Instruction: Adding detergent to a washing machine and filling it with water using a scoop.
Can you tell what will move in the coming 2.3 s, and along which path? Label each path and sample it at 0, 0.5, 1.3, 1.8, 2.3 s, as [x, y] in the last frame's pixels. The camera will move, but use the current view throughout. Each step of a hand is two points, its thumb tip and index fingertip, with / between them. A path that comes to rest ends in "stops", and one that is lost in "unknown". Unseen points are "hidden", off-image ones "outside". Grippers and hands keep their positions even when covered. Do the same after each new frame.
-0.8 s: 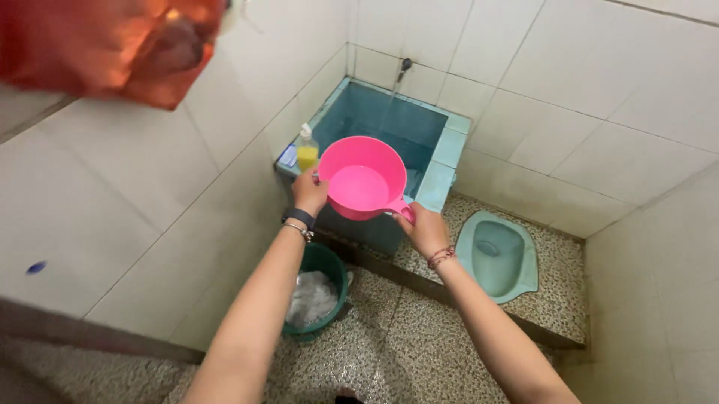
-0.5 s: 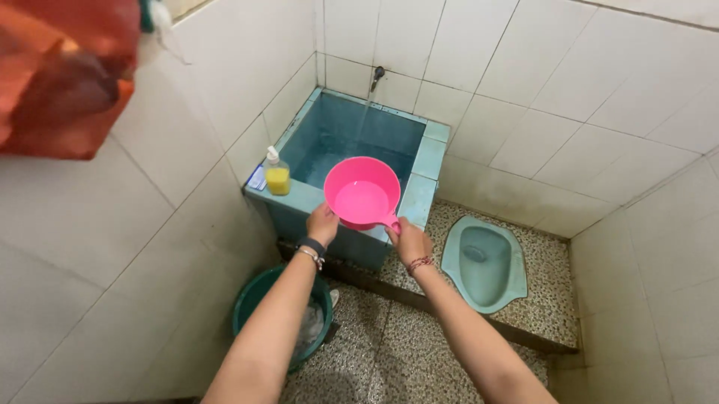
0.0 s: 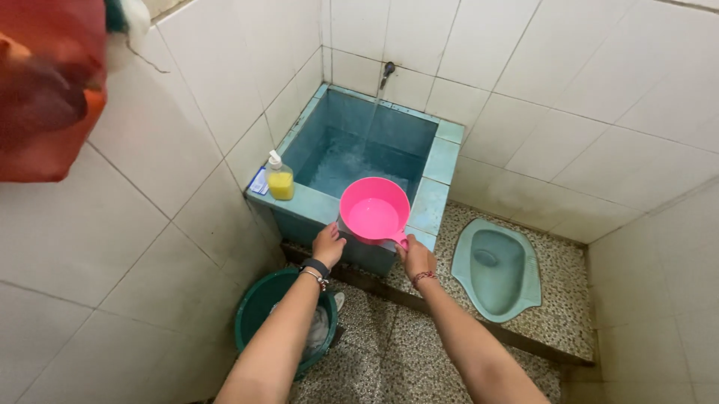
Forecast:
left hand: [344, 240]/[335, 220] [301, 252]/[281, 227] outside outside unknown
right hand: [396, 245]/[407, 242] [348, 230]/[371, 206] outside outside outside

